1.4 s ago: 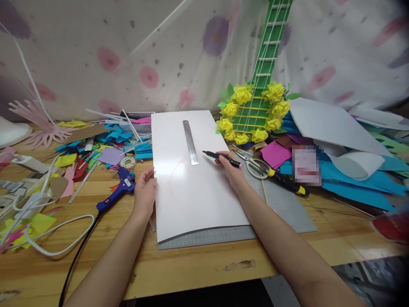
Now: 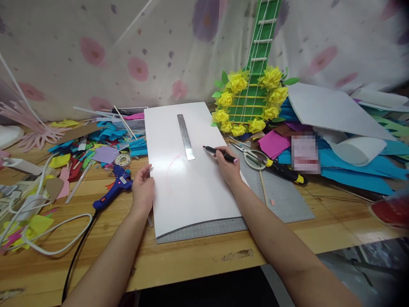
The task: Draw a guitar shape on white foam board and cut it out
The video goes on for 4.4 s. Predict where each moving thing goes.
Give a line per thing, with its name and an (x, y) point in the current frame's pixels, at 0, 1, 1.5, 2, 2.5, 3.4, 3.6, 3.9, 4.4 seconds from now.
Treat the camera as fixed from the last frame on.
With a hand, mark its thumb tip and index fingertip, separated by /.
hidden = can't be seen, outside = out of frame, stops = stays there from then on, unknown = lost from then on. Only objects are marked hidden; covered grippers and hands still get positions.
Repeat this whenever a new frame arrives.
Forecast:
black marker with pink tip: (220, 154) (210, 155) (210, 156) (209, 154) (210, 154) (229, 155) (220, 155) (216, 156) (221, 149)
left hand: (155, 179)/(152, 166) (155, 178)/(151, 166) (155, 178)/(151, 166) (155, 179)/(151, 166) (154, 178)/(151, 166) (155, 178)/(151, 166) (155, 178)/(151, 166) (155, 178)/(151, 166) (148, 173)/(145, 163)
right hand: (218, 152)/(215, 150) (209, 155)/(207, 152) (208, 156)/(206, 152) (207, 154)/(205, 151) (208, 154)/(205, 151) (226, 153)/(223, 154) (219, 153)/(216, 153) (216, 155)/(213, 154) (220, 144)/(218, 147)

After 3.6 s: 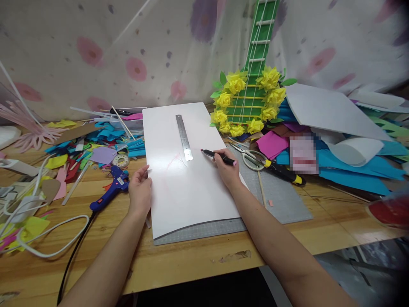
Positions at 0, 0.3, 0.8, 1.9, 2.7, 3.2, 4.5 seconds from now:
black marker with pink tip: (218, 156) (214, 156) (219, 149) (223, 151) (221, 152) (229, 153) (229, 155)
left hand: (153, 179)/(149, 167) (153, 179)/(149, 167) (146, 174)/(142, 164) stops
right hand: (217, 154)/(214, 154) (214, 155)/(211, 155) (218, 145)/(216, 147) (222, 148)/(219, 149) (219, 150)/(216, 149) (226, 150)/(223, 151) (227, 152)/(225, 152)

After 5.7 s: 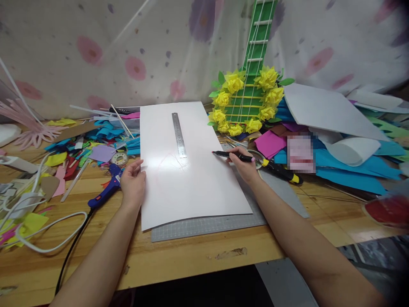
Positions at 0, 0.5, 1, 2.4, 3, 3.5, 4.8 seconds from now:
white foam board: (183, 157) (184, 157) (183, 156) (183, 156) (181, 159) (188, 197) (170, 210)
black marker with pink tip: (233, 156) (233, 157) (233, 155) (240, 161) (242, 152) (223, 137) (215, 127)
steel ruler: (179, 135) (179, 135) (179, 135) (179, 135) (179, 135) (179, 135) (150, 179)
left hand: (147, 172)/(143, 161) (147, 172)/(143, 161) (147, 172)/(142, 161) (147, 172)/(142, 161) (140, 173)/(128, 164) (117, 145)/(108, 129) (161, 170)/(161, 170)
right hand: (230, 154)/(228, 154) (229, 155)/(227, 155) (231, 154)/(228, 155) (236, 159)/(233, 156) (238, 153)/(237, 147) (216, 143)/(214, 137) (208, 126)/(204, 126)

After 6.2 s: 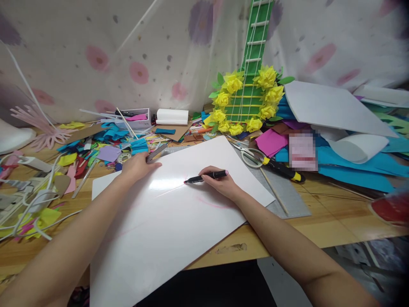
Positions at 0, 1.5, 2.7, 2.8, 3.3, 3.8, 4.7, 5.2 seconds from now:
black marker with pink tip: (206, 177) (206, 166) (206, 165) (204, 167) (205, 165) (211, 160) (205, 165) (211, 159)
right hand: (202, 176)/(200, 178) (203, 164)/(200, 165) (204, 164)/(201, 162) (202, 167)/(198, 164) (203, 165)/(199, 162) (209, 159)/(206, 157) (202, 164)/(199, 162) (208, 160)/(206, 157)

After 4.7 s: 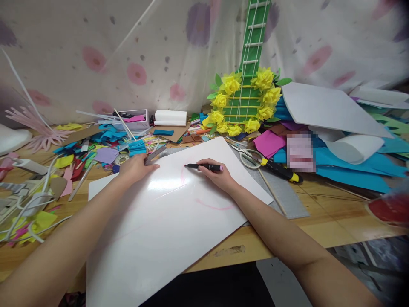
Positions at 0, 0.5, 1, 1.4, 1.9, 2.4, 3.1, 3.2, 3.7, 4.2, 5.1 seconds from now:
white foam board: (172, 203) (171, 203) (171, 202) (171, 202) (170, 204) (154, 198) (167, 196) (179, 188) (210, 205) (209, 208) (207, 208)
black marker with pink tip: (203, 166) (209, 161) (224, 154) (221, 155) (255, 146) (238, 162) (224, 162) (230, 158) (229, 152) (172, 154) (177, 153)
steel ruler: (151, 155) (151, 156) (151, 156) (151, 156) (140, 157) (114, 158) (109, 181) (103, 187) (139, 150) (144, 159) (146, 160)
left hand: (159, 164)/(148, 162) (159, 164)/(148, 163) (158, 164)/(148, 163) (158, 165)/(147, 164) (151, 164)/(139, 164) (117, 167)/(114, 170) (115, 191)/(118, 192) (110, 189)/(109, 197) (143, 161)/(137, 156) (148, 173)/(143, 158) (149, 174)/(144, 160)
right hand: (200, 166)/(197, 164) (206, 161)/(204, 159) (218, 153)/(216, 152) (217, 153)/(216, 152) (247, 139)/(247, 138) (229, 161)/(232, 150) (217, 169)/(220, 152) (224, 162)/(225, 145) (229, 162)/(222, 149) (171, 150)/(169, 153) (175, 152)/(174, 152)

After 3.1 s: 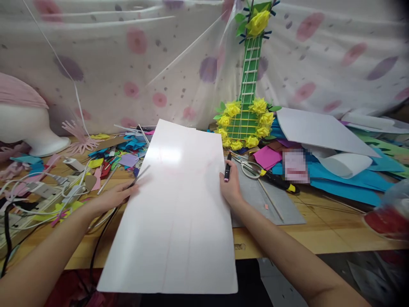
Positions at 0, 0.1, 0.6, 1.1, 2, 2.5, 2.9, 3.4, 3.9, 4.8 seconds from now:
white foam board: (179, 194) (190, 188) (216, 206) (214, 210) stops
black marker with pink tip: (228, 168) (233, 165) (232, 161) (186, 160) (189, 159) (188, 158) (183, 164) (188, 160) (198, 155) (188, 158)
steel ruler: (137, 177) (132, 181) (159, 156) (161, 164) stops
left hand: (142, 184)/(141, 187) (138, 182)/(135, 190) (161, 165)/(156, 160) (164, 175)/(160, 163) stops
right hand: (222, 174)/(225, 160) (228, 168)/(229, 155) (232, 170)/(227, 159) (185, 156)/(183, 159) (187, 158)/(186, 159) (186, 158)/(185, 158) (182, 164)/(180, 164) (187, 160)/(186, 158) (193, 155)/(194, 153) (186, 159)/(185, 157)

